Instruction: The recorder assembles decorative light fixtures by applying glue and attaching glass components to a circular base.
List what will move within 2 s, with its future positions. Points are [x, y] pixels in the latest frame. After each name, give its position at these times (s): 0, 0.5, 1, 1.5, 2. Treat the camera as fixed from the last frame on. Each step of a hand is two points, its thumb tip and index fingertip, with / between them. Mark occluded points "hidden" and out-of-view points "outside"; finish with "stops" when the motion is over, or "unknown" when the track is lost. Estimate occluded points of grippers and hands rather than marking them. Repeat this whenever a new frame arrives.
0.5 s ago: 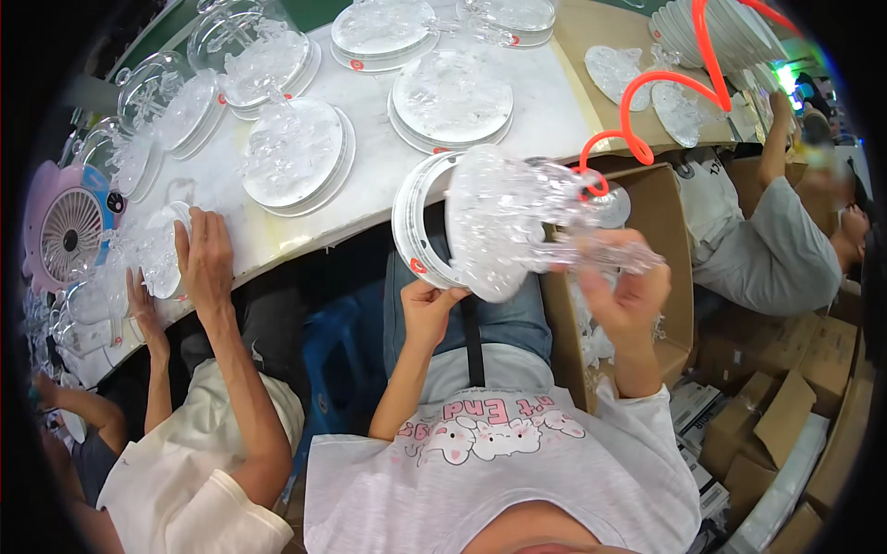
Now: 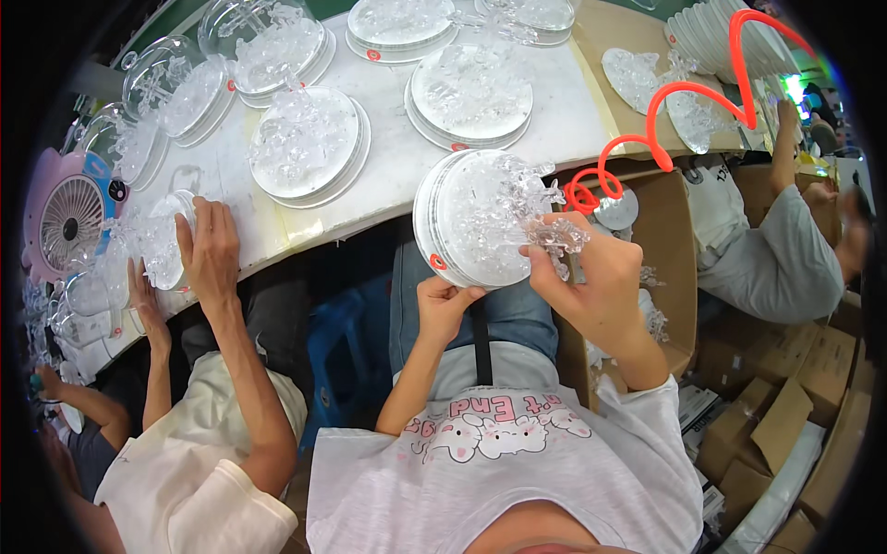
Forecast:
left hand: [480, 290]/[478, 272] [477, 290]/[476, 271] [444, 281]/[450, 261] [434, 275]/[440, 251] [450, 287]/[452, 258]
right hand: [538, 251]/[547, 224] [519, 256]/[528, 224] [595, 262]/[576, 245] [603, 237]/[579, 233] [596, 243]/[584, 234]

